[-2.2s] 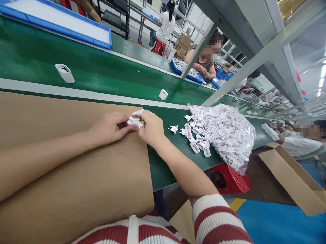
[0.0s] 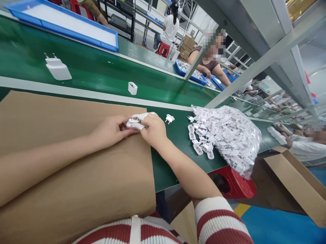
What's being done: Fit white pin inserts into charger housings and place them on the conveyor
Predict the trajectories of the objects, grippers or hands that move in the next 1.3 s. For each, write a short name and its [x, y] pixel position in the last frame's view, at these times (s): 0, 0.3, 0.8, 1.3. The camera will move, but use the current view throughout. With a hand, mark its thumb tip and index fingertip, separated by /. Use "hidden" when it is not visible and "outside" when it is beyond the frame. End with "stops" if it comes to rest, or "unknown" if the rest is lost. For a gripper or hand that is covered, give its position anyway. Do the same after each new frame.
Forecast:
left hand: [137, 129]/[134, 127] [139, 129]/[138, 118] [138, 130]/[130, 129] unknown
right hand: [139, 124]/[136, 125] [139, 122]/[134, 118] [137, 124]/[131, 119] [165, 121]/[162, 113]

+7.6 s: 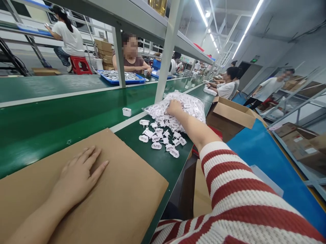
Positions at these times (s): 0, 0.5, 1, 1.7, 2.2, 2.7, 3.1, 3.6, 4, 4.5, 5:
white charger housing: [127, 112] [127, 112] [127, 112] [127, 112] [93, 124] [77, 158] [57, 199] [62, 196] [65, 195] [20, 203] [56, 190]
white pin insert: hidden hidden hidden [118, 144] [111, 150] [98, 167] [110, 158] [106, 158] [96, 162] [98, 158] [103, 151]
left hand: [104, 161]/[98, 150] [105, 160]/[99, 149] [104, 160]/[99, 149] [105, 162]/[99, 152] [99, 125]/[77, 126] [77, 156]/[72, 147] [97, 172]/[90, 160] unknown
right hand: [168, 109]/[170, 103] [164, 116]/[166, 113] [155, 118]/[153, 115] [121, 148]/[111, 143] [121, 149]/[108, 142] [113, 164]/[103, 169] [118, 160]/[106, 155] [101, 165]/[102, 155] [105, 161]/[94, 157] [103, 160]/[99, 152] [100, 155]/[100, 145]

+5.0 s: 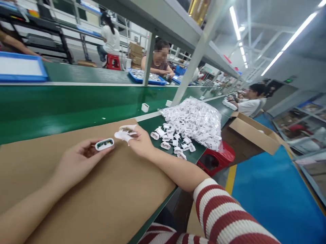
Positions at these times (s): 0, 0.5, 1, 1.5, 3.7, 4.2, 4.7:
white charger housing: [104, 144] [109, 150] [108, 155] [109, 154] hidden hidden hidden
white pin insert: [121, 135] [120, 139] [110, 152] [112, 149] hidden hidden hidden
white charger housing: [145, 108] [145, 108] [145, 108] [145, 108] hidden [116, 144] [114, 148]
white pin insert: hidden hidden hidden hidden hidden [127, 134] [117, 143]
left hand: [113, 147]/[106, 142] [117, 153]/[110, 149] [118, 155]/[115, 153] [118, 156]/[114, 150] unknown
right hand: [118, 137]/[120, 129] [117, 143]/[116, 135] [117, 152]/[106, 151] [123, 151]/[111, 152] unknown

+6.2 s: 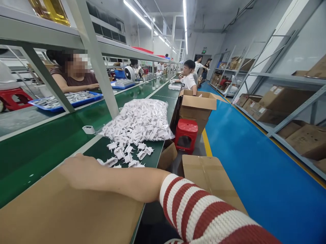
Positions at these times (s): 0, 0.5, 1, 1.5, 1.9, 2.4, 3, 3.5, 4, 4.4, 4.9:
white charger housing: hidden hidden [25, 234] [45, 226] [43, 228] [43, 234] [33, 240] outside outside outside outside
white pin insert: hidden [52, 202] [55, 198] [46, 219] [44, 217] outside outside outside outside outside outside
white charger housing: [89, 129] [89, 129] [89, 129] [89, 129] [89, 129] [89, 129] [89, 129] [89, 129] [89, 129] outside [29, 239]
white pin insert: hidden hidden hidden hidden hidden hidden hidden hidden [60, 181] [48, 198] [60, 209]
right hand: [71, 184]/[69, 184] [48, 202]/[48, 202] [58, 199]/[58, 192] [51, 235]/[57, 209] [55, 217]/[55, 208] [40, 223]/[18, 224] [47, 226]/outside [56, 203]/[39, 202] [65, 186]/[57, 178] [26, 220]/[38, 197] [67, 213]/[57, 205]

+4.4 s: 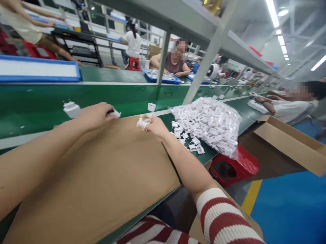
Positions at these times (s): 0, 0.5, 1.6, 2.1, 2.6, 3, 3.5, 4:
white charger housing: [114, 114] [134, 136] [131, 137] [102, 117] [86, 114] [69, 110] stops
white pin insert: [142, 124] [140, 134] [129, 133] [100, 112] [82, 108] [64, 104] stops
white charger housing: [151, 107] [151, 107] [151, 107] [151, 107] [116, 107] [120, 116] [130, 134] [130, 135]
white pin insert: hidden hidden hidden hidden [137, 133] [136, 124] [137, 124] [140, 126]
left hand: [116, 117]/[112, 114] [132, 140]/[131, 135] [132, 139]/[127, 140] [112, 117]/[104, 119] [121, 108]/[112, 107] [123, 121]/[119, 112] [136, 137]/[133, 133] [136, 138]/[134, 134]
right hand: [133, 127]/[137, 120] [139, 139]/[138, 130] [137, 136]/[126, 132] [152, 129]/[149, 124] [140, 134]/[137, 129] [132, 126]/[133, 124] [133, 126]/[139, 122] [143, 128]/[138, 124]

